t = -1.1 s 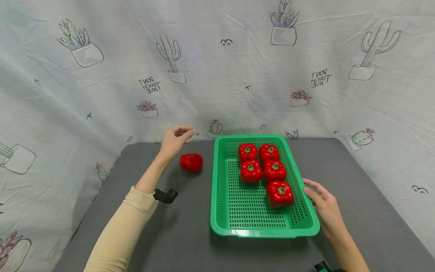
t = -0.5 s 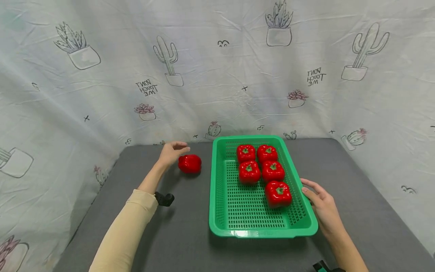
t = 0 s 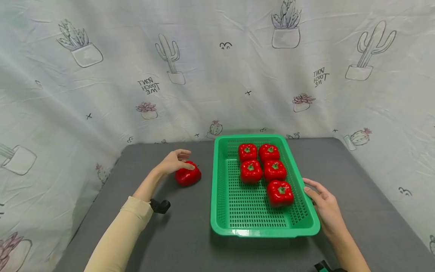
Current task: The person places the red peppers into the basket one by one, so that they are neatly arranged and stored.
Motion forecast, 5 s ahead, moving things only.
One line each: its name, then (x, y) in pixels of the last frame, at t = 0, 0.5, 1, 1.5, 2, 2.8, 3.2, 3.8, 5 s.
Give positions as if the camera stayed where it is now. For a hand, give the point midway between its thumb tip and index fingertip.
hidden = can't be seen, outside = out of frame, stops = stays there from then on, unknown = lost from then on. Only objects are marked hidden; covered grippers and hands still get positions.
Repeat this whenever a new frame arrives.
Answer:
red bell pepper: (188, 175) (188, 176) (187, 176) (187, 174) (184, 163) (201, 158) (223, 168) (241, 181) (256, 188)
left hand: (189, 160) (190, 166) (190, 171) (187, 167) (180, 155) (195, 152) (217, 163) (236, 177) (254, 186)

